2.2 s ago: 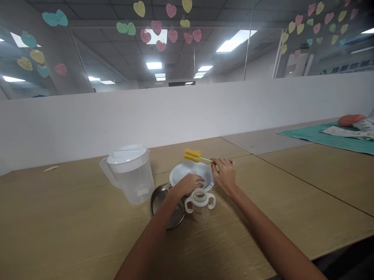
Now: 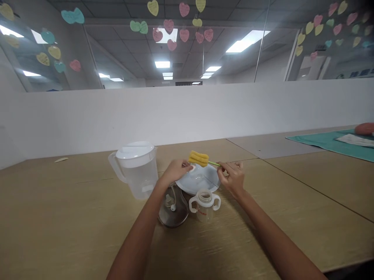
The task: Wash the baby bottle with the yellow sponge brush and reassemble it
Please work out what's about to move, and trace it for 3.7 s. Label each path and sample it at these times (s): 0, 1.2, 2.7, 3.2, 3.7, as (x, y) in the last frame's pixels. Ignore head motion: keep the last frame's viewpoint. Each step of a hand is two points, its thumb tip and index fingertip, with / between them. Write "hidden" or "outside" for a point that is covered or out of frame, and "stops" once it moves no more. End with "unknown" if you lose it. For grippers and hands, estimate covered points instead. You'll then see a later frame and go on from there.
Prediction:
white bottle collar ring: (192, 168) (168, 203) (168, 206) stops
clear bottle cap: (199, 180) (199, 180) (171, 187) (172, 199) hidden
left hand: (193, 173)/(191, 175) (169, 203)/(166, 198) (167, 194)/(173, 178) (172, 206)/(170, 194) (174, 209)/(175, 193)

